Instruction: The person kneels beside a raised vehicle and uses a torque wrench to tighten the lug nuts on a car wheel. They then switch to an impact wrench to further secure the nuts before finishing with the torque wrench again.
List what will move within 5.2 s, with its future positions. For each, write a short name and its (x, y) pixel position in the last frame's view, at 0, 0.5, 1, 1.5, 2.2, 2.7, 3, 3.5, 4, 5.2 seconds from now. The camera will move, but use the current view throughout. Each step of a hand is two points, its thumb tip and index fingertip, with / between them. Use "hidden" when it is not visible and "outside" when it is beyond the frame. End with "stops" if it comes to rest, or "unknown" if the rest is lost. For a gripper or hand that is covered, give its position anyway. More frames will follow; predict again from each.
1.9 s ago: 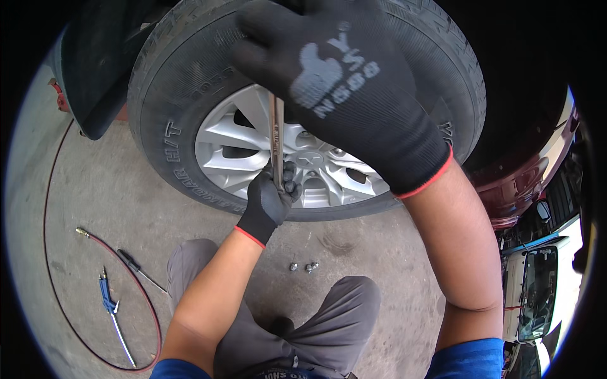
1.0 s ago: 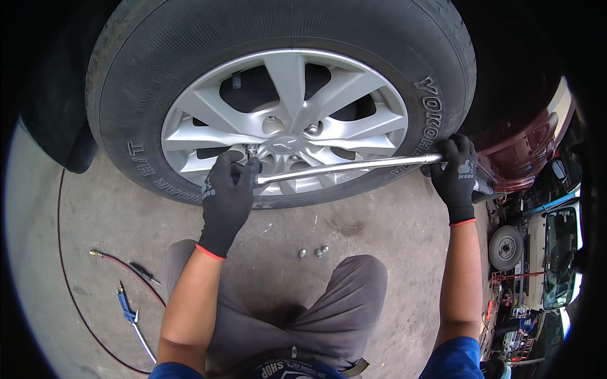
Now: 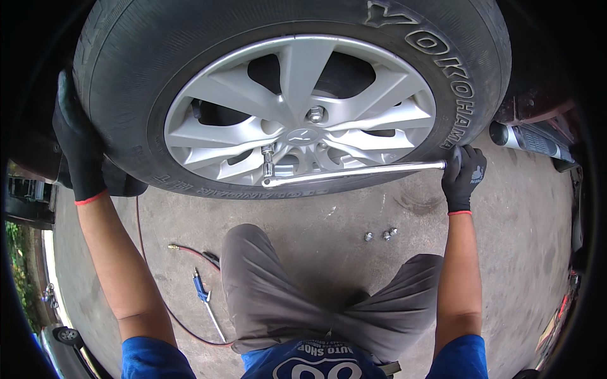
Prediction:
long chrome socket wrench: (353, 171) (373, 168) (376, 212) (388, 181) (202, 177) (228, 69) (410, 151) (398, 176) (268, 184) (228, 184)
left hand: (71, 93)/(64, 72) (119, 14)/(110, 16) (105, 19)/(109, 17) (102, 28)/(102, 27) (141, 204)/(156, 195) outside (468, 158)/(469, 138) (472, 162)/(473, 132) (260, 191)/(289, 182) (268, 210)/(296, 206)
right hand: (448, 152)/(451, 146) (272, 190)/(293, 162) (281, 196)/(303, 197) (314, 155)/(338, 159) (328, 138)/(308, 158) (313, 166)/(296, 183) (317, 241)/(313, 213) (312, 176)/(317, 149) (322, 164)/(342, 147) (312, 141)/(274, 181)

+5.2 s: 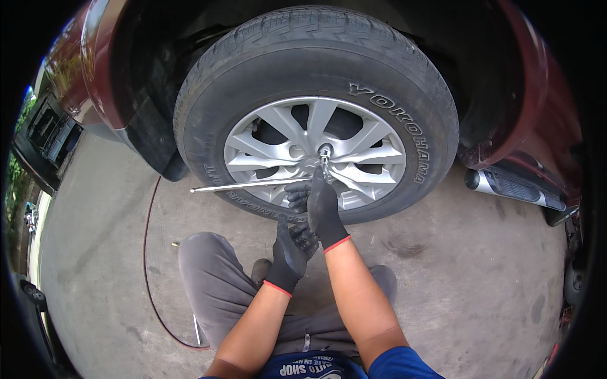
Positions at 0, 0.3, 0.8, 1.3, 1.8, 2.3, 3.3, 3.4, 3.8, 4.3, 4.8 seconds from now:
long chrome socket wrench: (258, 184) (251, 175) (415, 147) (258, 181) (391, 87) (260, 183) (322, 181) (274, 191) (249, 166) (396, 179) (257, 182)
left hand: (280, 212)/(301, 216) (264, 166)/(264, 163) (385, 163)/(384, 139) (255, 185)/(274, 180) (384, 147)/(360, 107) (285, 216)/(310, 219) (288, 208)/(299, 214) (289, 219)/(308, 230) (259, 160)/(258, 157) (371, 155)/(355, 132) (251, 188)/(268, 180)
right hand: (322, 167)/(290, 191) (319, 166)/(297, 197) (311, 187)/(317, 171) (328, 165)/(308, 175) (327, 175)/(313, 172) (306, 173)/(291, 188) (336, 173)/(306, 190) (339, 172)/(302, 188) (335, 169)/(299, 181) (329, 187)/(319, 177) (310, 169)/(286, 180)

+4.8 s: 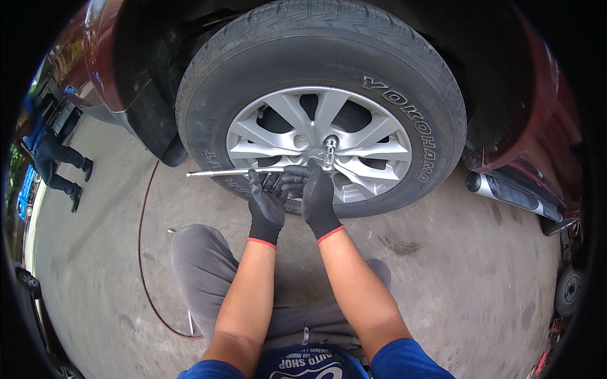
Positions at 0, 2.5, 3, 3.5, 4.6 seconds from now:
long chrome socket wrench: (258, 171) (367, 142) (407, 162) (402, 175) (332, 205)
left hand: (252, 176)/(269, 169) (351, 175)/(339, 170) (337, 166)/(342, 172) (335, 163)/(336, 169) (299, 165)/(304, 170)

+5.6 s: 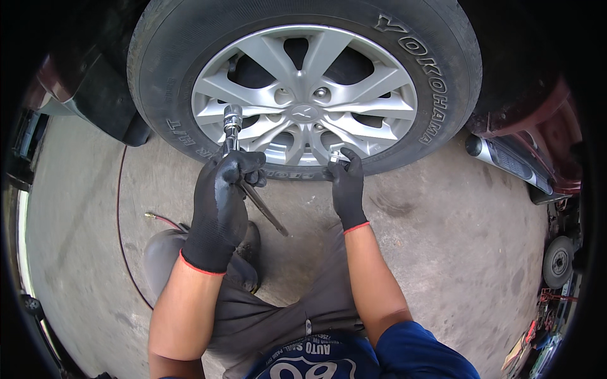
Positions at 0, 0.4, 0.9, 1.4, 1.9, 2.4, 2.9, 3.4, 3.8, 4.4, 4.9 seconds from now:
long chrome socket wrench: (249, 188) (252, 175) (264, 167) (251, 168) (253, 169) (259, 172) (263, 170) (262, 170) (260, 172) (262, 172) (268, 162)
chrome lug nut: (335, 158) (328, 126) (323, 126) (316, 124) (312, 122) (311, 123) (310, 122) (313, 121) (312, 122) (318, 124) (322, 127)
left hand: (232, 157)/(252, 163) (251, 142)/(261, 146) (253, 132)/(266, 133) (236, 138)/(257, 145) (233, 135)/(252, 142) (242, 135)/(257, 142) (252, 135)/(263, 139) (252, 133)/(264, 137) (248, 134)/(257, 140) (253, 138)/(265, 140) (269, 142)/(278, 143)
right hand: (333, 164)/(335, 154) (333, 117)/(338, 114) (335, 117)/(341, 119) (326, 116)/(329, 119) (319, 113)/(322, 115) (330, 111)/(317, 115) (327, 111)/(315, 119) (329, 111)/(317, 116) (332, 113)/(319, 119) (330, 113)/(324, 126) (340, 116)/(325, 121)

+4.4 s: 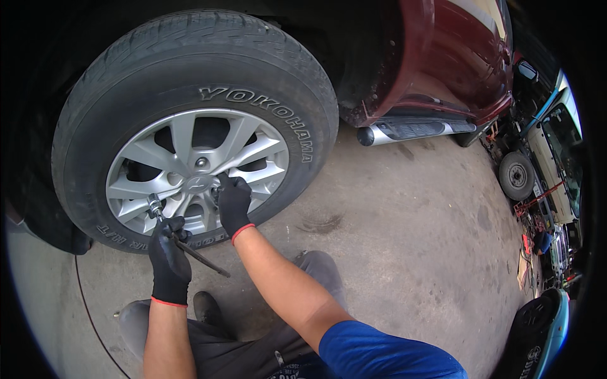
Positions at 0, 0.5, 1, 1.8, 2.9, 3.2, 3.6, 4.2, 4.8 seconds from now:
long chrome socket wrench: (182, 246) (182, 237) (174, 232) (175, 235) (173, 236) (173, 237) (174, 235) (172, 215) (176, 208)
left hand: (164, 221)/(175, 219) (176, 221)/(184, 218) (182, 220)/(182, 220) (180, 220)/(183, 219) (176, 226)/(186, 227) (174, 227)/(185, 228) (178, 225)/(189, 224) (187, 216)/(191, 216) (191, 208)/(196, 214)
right hand: (222, 173)/(222, 186) (232, 171)/(221, 181) (230, 169)/(223, 180) (236, 169)/(227, 179) (224, 180)/(232, 178) (226, 176)/(232, 176) (228, 172)/(229, 176) (238, 168)/(234, 171) (243, 163)/(238, 169)

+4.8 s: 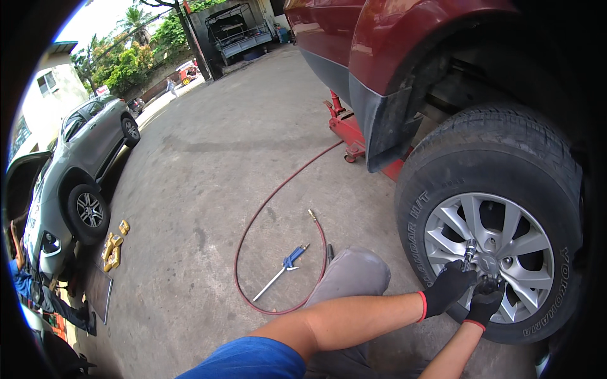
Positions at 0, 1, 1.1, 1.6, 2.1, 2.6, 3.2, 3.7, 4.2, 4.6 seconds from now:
left hand: (474, 272)/(470, 277) (474, 274)/(471, 278) (474, 274)/(471, 278) (474, 274)/(470, 279) (474, 275)/(470, 279) (475, 275)/(473, 276) (472, 268)/(467, 265) (474, 271)/(469, 272) (477, 272)/(473, 274) (483, 275)/(477, 278)

